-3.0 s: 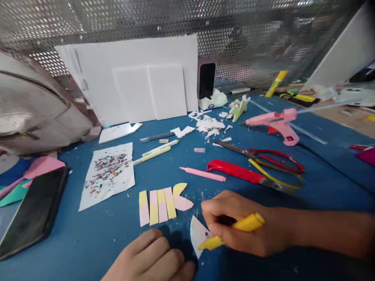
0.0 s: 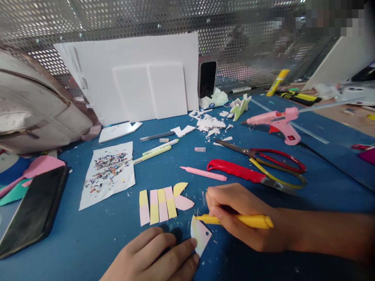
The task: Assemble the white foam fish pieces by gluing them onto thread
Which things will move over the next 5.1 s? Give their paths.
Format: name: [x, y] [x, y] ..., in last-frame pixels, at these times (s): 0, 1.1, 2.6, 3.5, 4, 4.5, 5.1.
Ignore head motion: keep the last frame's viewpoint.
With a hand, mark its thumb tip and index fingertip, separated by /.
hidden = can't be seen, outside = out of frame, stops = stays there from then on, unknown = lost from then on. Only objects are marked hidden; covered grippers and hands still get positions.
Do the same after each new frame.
yellow highlighter: [234, 221] [241, 234] [246, 238] [236, 226] [237, 226] [233, 222] [232, 225]
left hand: [190, 261]/[202, 256] [190, 261]/[200, 255] [186, 265]/[196, 257] [188, 265]/[197, 259] [187, 265]/[196, 256] [188, 265]/[197, 257] [188, 268]/[195, 243]
right hand: [214, 213]/[229, 220] [219, 226]/[233, 232] [223, 235]/[241, 240] [213, 221]/[226, 227] [211, 222]/[226, 230] [212, 217]/[224, 227] [208, 223]/[216, 227]

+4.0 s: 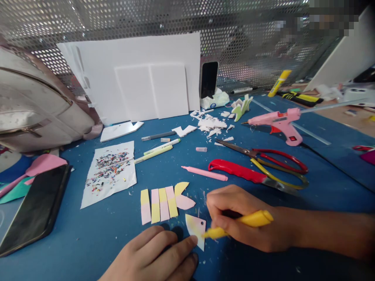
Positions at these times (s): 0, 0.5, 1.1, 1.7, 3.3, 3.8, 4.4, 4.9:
yellow highlighter: [238, 226] [234, 221] [233, 224] [226, 218] [235, 217] [238, 242] [237, 233] [237, 237]
left hand: [188, 263]/[197, 255] [189, 264]/[198, 255] [189, 266]/[196, 242] [190, 264]/[198, 240] outside/[205, 251] [181, 256]/[195, 248] [179, 257]/[195, 248] [179, 259]/[195, 249]
right hand: [213, 221]/[227, 230] [213, 216]/[225, 226] [209, 222]/[217, 226] [205, 223]/[212, 223] [210, 207]/[218, 223] [217, 237]/[231, 243] [215, 232]/[226, 239] [214, 228]/[225, 236]

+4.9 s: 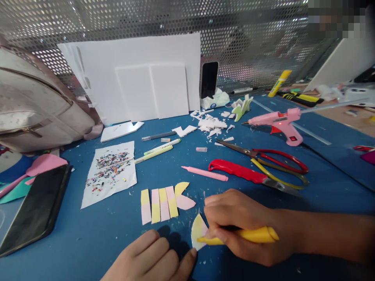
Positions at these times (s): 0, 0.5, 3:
yellow highlighter: [238, 237] [237, 236] [232, 211]
right hand: [214, 228]/[226, 236] [216, 226]/[226, 236] [210, 210]/[200, 207]

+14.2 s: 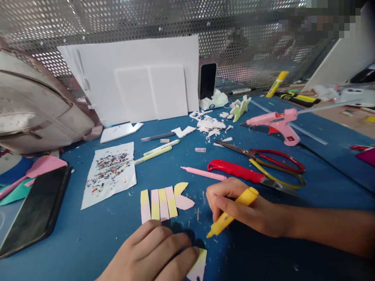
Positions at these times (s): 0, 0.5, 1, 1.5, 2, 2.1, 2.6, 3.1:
yellow highlighter: [233, 212] [235, 210] [235, 211] [236, 215] [235, 214] [235, 214] [244, 215] [257, 218]
foam fish head piece: hidden hidden [117, 221] [119, 222] [128, 212] stops
small translucent marker cap: [200, 150] [200, 150] [200, 150] [200, 150] [200, 150] [200, 150] [200, 150] [192, 151]
right hand: [210, 203]/[222, 224] [212, 199]/[221, 223] [213, 197]/[221, 225] [212, 202]/[222, 228] [213, 201]/[222, 227] [213, 203]/[223, 227] [219, 202]/[228, 223] [234, 210]/[225, 209]

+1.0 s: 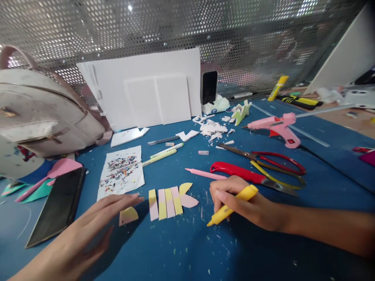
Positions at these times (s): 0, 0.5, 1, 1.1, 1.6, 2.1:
yellow highlighter: [233, 205] [233, 209] [233, 208] [233, 209] [242, 210] [251, 210]
foam fish head piece: [128, 216] [130, 217] [138, 209] stops
small translucent marker cap: [203, 152] [203, 152] [203, 152] [203, 152] [203, 152] [195, 154]
left hand: [110, 223]/[129, 199] [125, 221]/[123, 187] [127, 209]/[133, 179] [127, 203]/[137, 180] [197, 161]/[200, 160] [206, 159]/[203, 154]
right hand: [213, 193]/[221, 219] [212, 197]/[222, 221] [213, 197]/[222, 221] [213, 198]/[223, 221] [218, 198]/[227, 217] [231, 204]/[224, 204]

